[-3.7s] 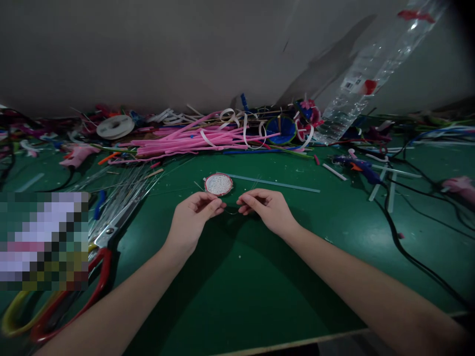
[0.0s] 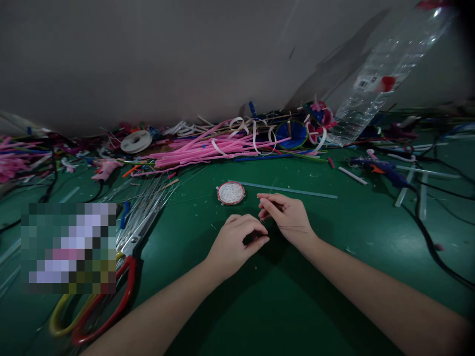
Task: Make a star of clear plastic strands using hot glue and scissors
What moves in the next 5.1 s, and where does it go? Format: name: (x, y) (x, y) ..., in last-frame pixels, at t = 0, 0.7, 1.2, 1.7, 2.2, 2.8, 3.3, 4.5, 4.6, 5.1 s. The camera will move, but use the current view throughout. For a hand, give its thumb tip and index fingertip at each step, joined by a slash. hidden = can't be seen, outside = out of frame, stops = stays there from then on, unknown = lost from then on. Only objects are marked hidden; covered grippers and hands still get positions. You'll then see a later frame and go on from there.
thin clear plastic strands: (264, 203) (264, 199) (251, 212) (249, 211) (249, 210) (248, 208) (249, 209) (257, 232) stops
left hand: (267, 240)/(266, 236) (252, 220)/(254, 222) (241, 209)/(249, 210) (239, 209)/(243, 204) (240, 209)/(239, 206) (239, 209)/(243, 205) (240, 211)/(244, 207) (256, 233)/(263, 235) stops
right hand: (264, 201)/(257, 198) (263, 203)/(255, 203) (262, 203)/(256, 203) (263, 203)/(258, 200) (264, 200)/(261, 199) (262, 203)/(259, 202) (258, 206)/(256, 201) (239, 210)/(223, 176) (235, 209)/(220, 177) (231, 203)/(221, 169)

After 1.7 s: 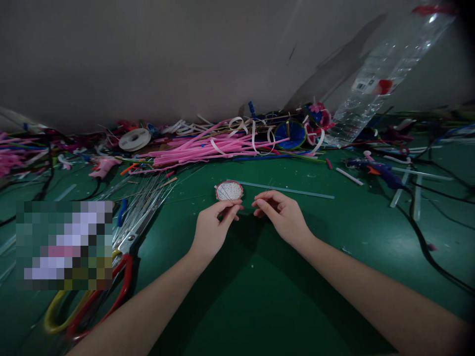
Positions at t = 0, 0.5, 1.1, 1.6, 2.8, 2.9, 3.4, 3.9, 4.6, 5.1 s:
small round dish of white beads: (229, 191) (229, 191) (229, 191) (229, 191) (229, 191) (229, 191) (229, 186) (223, 166) (215, 166) (215, 166)
long translucent glue stick: (286, 190) (286, 190) (286, 190) (286, 190) (286, 190) (286, 190) (286, 190) (286, 190) (286, 190) (260, 174)
thin clear plastic strands: (247, 210) (247, 209) (246, 206) (247, 208) (255, 230) (253, 233) (254, 233) (254, 234) (255, 233) (258, 231)
left hand: (236, 207)/(241, 202) (238, 207)/(237, 205) (237, 207)/(240, 204) (238, 210)/(242, 206) (253, 232)/(260, 234) stops
right hand: (261, 201)/(256, 199) (262, 199)/(258, 198) (260, 201)/(256, 201) (256, 205)/(254, 200) (237, 209)/(222, 175) (233, 207)/(218, 176) (229, 202)/(220, 168) (221, 180)/(218, 155) (254, 182)/(249, 173) (274, 176)/(270, 174)

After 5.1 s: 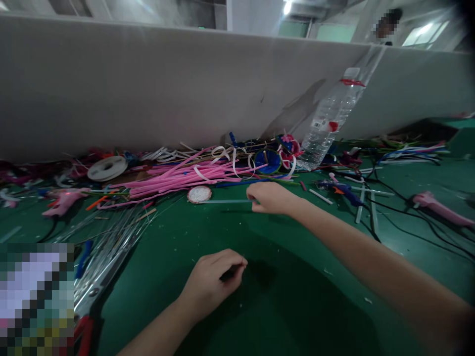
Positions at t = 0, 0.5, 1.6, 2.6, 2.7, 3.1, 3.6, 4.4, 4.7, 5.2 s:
long translucent glue stick: (243, 202) hidden (247, 183) stops
blue hot glue gun: (341, 189) (341, 189) (340, 189) (276, 199) (273, 201) (273, 204) (270, 203) (303, 180) (302, 183) (301, 183)
thin clear plastic strands: (243, 265) (242, 266) (246, 267) (207, 232) (205, 231) (198, 233) (190, 230) (186, 229) (175, 223) (166, 224)
left hand: (240, 268)/(247, 269) (239, 269)/(247, 268) (243, 271)/(250, 270) (214, 237)/(215, 233) (212, 234)/(213, 229) (203, 229)/(204, 223) (196, 225)/(197, 221) (185, 223)/(187, 220) (172, 222)/(172, 221) (159, 218)/(162, 216)
right hand: (256, 204)/(252, 201) (227, 158)/(221, 150) (346, 196)/(357, 205) (289, 209)/(294, 211) (286, 211)/(291, 211) (281, 211)/(292, 216) (270, 208)/(284, 212) (313, 188)/(319, 188) (310, 190)/(315, 190) (308, 190)/(314, 192)

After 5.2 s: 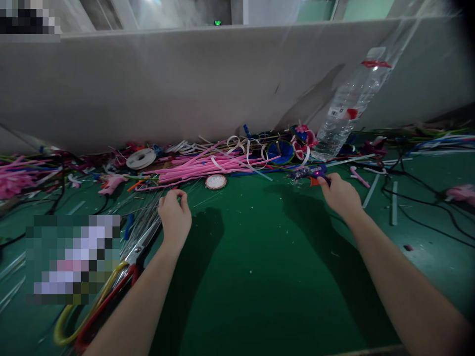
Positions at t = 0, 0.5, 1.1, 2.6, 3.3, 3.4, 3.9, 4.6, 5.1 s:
blue hot glue gun: (312, 172) (311, 173) (312, 173) (321, 170) (319, 170) (319, 169) (318, 169) (325, 168) (323, 168)
thin clear plastic strands: (190, 199) (202, 202) (234, 232) stops
left hand: (184, 197)/(185, 195) (190, 197)/(190, 193) (215, 215)/(209, 220) (226, 182)/(228, 180) (252, 272)/(257, 275) (252, 271)/(256, 276) (222, 181)/(220, 181) (282, 198)/(280, 199) (284, 197)/(281, 199)
right hand: (319, 178)/(326, 181) (319, 178)/(325, 180) (319, 178)/(326, 180) (329, 176)/(336, 178) (326, 177)/(334, 178) (327, 176)/(335, 177) stops

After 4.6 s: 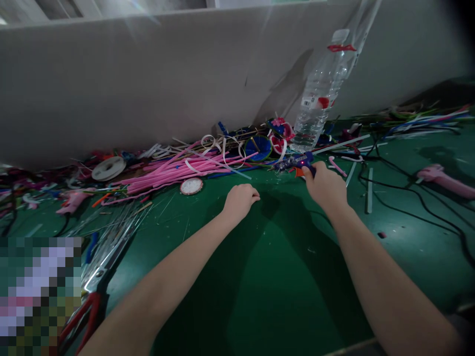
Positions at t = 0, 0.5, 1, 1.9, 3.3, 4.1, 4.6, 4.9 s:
blue hot glue gun: (298, 162) (297, 162) (300, 161) (284, 165) (275, 171) (282, 166) (287, 163) (290, 164)
thin clear plastic strands: (200, 243) (200, 243) (200, 243) (200, 243) (190, 251) (212, 212) (214, 194) (221, 195)
left hand: (258, 197)/(257, 199) (260, 196)/(258, 199) (267, 196)/(265, 198) (191, 217)/(182, 214) (177, 237)/(178, 235) (200, 206)/(199, 208) (211, 191)/(215, 189) (219, 186)/(221, 188)
right hand: (304, 168)/(312, 170) (303, 169)/(311, 171) (306, 168)/(315, 170) (291, 174)/(296, 168) (283, 180)/(288, 172) (284, 175)/(293, 168) (276, 180)/(296, 165) (283, 180)/(303, 168)

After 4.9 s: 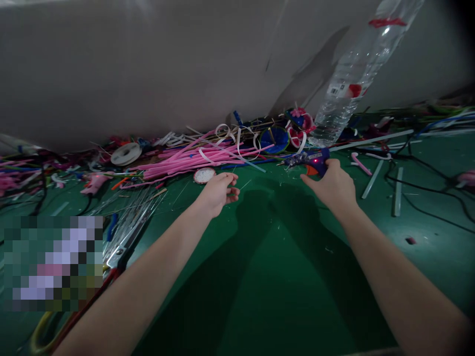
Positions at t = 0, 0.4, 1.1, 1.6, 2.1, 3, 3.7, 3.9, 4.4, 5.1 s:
blue hot glue gun: (312, 157) (314, 158) (313, 154) (268, 174) (262, 178) (261, 180) (266, 177) (260, 182) stops
left hand: (235, 176)/(237, 178) (238, 180)/(241, 183) (230, 184)/(232, 182) (226, 188)/(230, 188) stops
right hand: (302, 175)/(325, 163) (304, 175)/(326, 163) (303, 171)/(323, 157) (274, 193)/(281, 172) (271, 195)/(275, 176) (272, 195)/(273, 178) (275, 193)/(279, 175) (270, 197)/(272, 179) (270, 198)/(271, 180) (273, 196)/(275, 178)

